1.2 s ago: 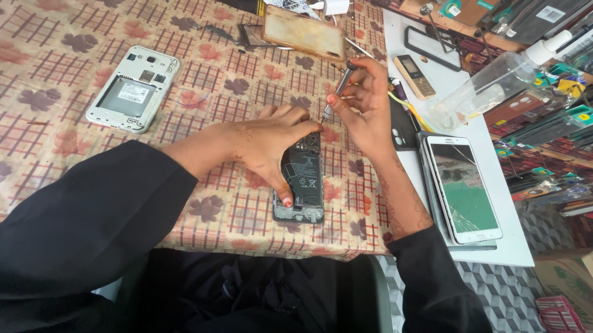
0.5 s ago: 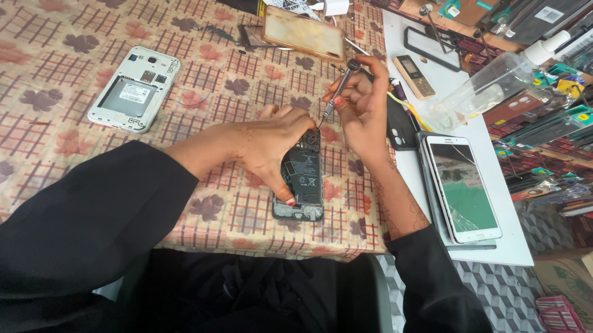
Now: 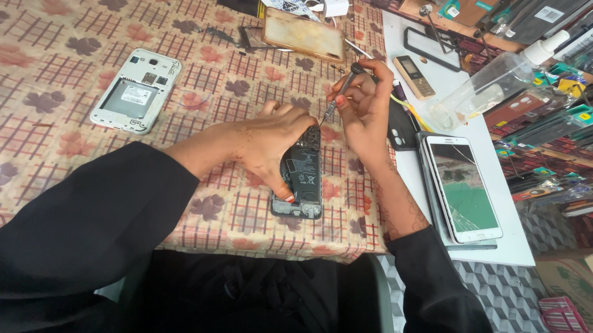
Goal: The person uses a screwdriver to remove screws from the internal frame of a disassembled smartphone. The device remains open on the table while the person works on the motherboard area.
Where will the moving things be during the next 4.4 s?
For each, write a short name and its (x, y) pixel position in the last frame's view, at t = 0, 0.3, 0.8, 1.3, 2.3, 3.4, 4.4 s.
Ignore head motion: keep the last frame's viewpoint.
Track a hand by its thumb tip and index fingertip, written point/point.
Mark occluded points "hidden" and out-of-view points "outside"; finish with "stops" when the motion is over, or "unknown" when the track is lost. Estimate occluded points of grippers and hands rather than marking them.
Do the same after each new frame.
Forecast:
left hand: (280, 205)/(310, 128) (280, 203)/(312, 128) (280, 199)/(310, 118) (288, 192)/(309, 130) (290, 186)/(309, 132) (296, 179)/(307, 125) (295, 178)/(307, 127)
right hand: (337, 99)/(361, 62) (339, 97)/(362, 63) (327, 100)/(353, 66) (325, 100)/(360, 56) (324, 103)/(360, 53) (334, 105)/(354, 55) (325, 100)/(358, 56)

